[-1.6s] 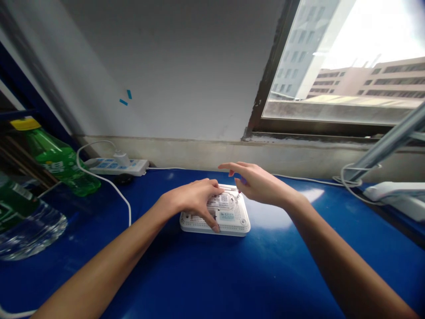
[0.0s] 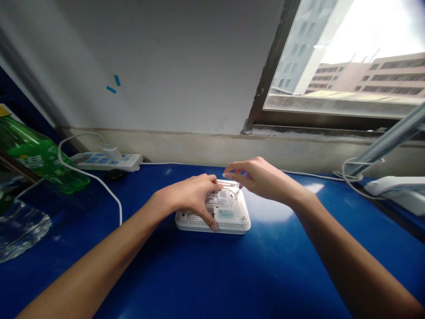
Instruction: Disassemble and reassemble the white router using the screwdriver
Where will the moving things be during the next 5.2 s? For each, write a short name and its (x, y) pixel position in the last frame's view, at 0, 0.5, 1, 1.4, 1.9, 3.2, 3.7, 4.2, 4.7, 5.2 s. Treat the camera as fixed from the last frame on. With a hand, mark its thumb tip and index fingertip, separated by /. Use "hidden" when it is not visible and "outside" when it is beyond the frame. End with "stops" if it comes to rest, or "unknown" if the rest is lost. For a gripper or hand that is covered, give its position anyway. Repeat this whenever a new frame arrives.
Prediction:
right hand: (233, 177)/(224, 173) (237, 177)/(224, 172) (236, 180)/(224, 173) (240, 180)/(221, 170) (239, 181)/(221, 166) (238, 177)/(229, 177) (237, 186)/(224, 167) (250, 179)/(228, 159) (246, 181)/(226, 168) (248, 180)/(229, 163)

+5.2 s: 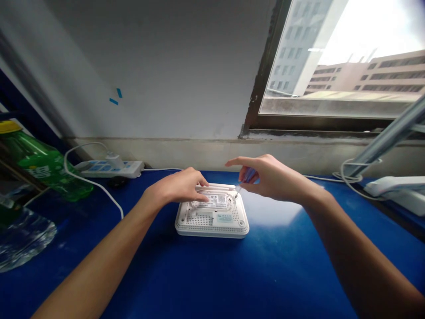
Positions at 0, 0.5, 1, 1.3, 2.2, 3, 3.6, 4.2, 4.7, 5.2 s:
small screwdriver with translucent purple handle: (247, 178) (268, 170) (317, 181) (321, 174) (243, 208) (249, 207) (248, 210) stops
tiny dark screw: (235, 197) (240, 196) (267, 214) hidden hidden hidden hidden hidden hidden hidden
left hand: (209, 202)/(210, 192) (242, 196)/(243, 196) (264, 214)/(264, 215) (264, 214)/(261, 210) (213, 239)/(218, 201) stops
right hand: (244, 184)/(226, 168) (261, 179)/(244, 156) (311, 191)/(284, 163) (312, 184)/(295, 152) (231, 210)/(229, 201) (234, 203)/(229, 184) (240, 212)/(231, 204) (243, 210)/(228, 188) (242, 210)/(229, 180) (243, 213)/(228, 185)

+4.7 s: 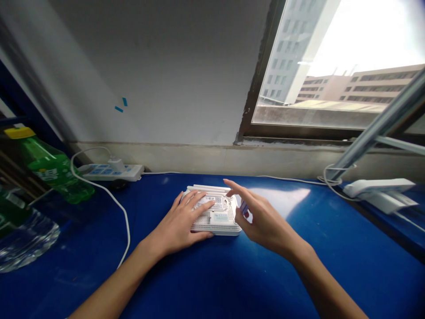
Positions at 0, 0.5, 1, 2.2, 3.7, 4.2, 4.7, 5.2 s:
right hand: (237, 209)/(225, 182) (238, 211)/(225, 186) (236, 210)/(219, 188) (236, 206)/(223, 189) (234, 205)/(227, 192) (236, 204)/(225, 194) (237, 207)/(225, 187) (234, 206)/(224, 189)

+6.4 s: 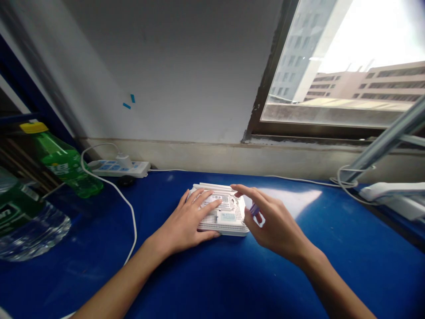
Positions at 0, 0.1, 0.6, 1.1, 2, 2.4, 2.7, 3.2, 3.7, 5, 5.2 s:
small screwdriver with translucent purple handle: (253, 211) (252, 210) (252, 209) (253, 210) (253, 208) (251, 207) (251, 207) (252, 204) (258, 202) (301, 185) (300, 185)
tiny dark screw: (243, 222) (243, 222) (243, 222) (243, 222) (243, 222) (243, 222) (243, 222) (243, 222) (243, 222) (268, 211) (267, 212)
right hand: (248, 209)/(232, 187) (248, 212)/(232, 188) (244, 208)/(233, 188) (245, 209)/(232, 189) (247, 212)/(236, 183) (246, 210)/(235, 189) (246, 209)/(236, 192) (246, 210)/(241, 187) (251, 209)/(250, 178) (294, 182)/(305, 165) (293, 183)/(303, 165)

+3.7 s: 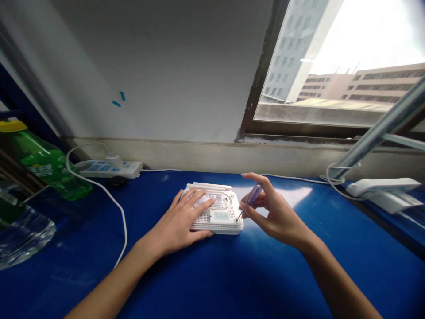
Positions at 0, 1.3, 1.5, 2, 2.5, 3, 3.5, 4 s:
small screwdriver with translucent purple handle: (250, 200) (292, 183) (291, 183) (290, 183) (268, 184) (222, 192) (185, 193) (185, 198)
tiny dark screw: (236, 220) (261, 209) (259, 210) (257, 209) (259, 211) hidden hidden hidden
right hand: (243, 207)/(242, 177) (285, 180)/(296, 163) (284, 181)/(294, 163) (283, 181)/(292, 164) (262, 185)/(271, 167) (212, 192)/(226, 180) (180, 200)/(179, 186) (181, 205)/(178, 194)

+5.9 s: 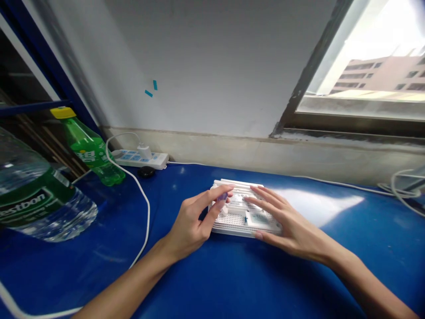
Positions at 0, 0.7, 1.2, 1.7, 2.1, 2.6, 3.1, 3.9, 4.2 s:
left hand: (222, 206)/(232, 189) (225, 205)/(230, 198) (224, 203)/(230, 196) (225, 200)/(227, 195) (219, 201)/(221, 196) (222, 204)/(225, 198) (223, 205)/(227, 200) (222, 205)/(228, 202) (227, 206)/(225, 203)
right hand: (257, 233)/(246, 199) (254, 239)/(246, 200) stops

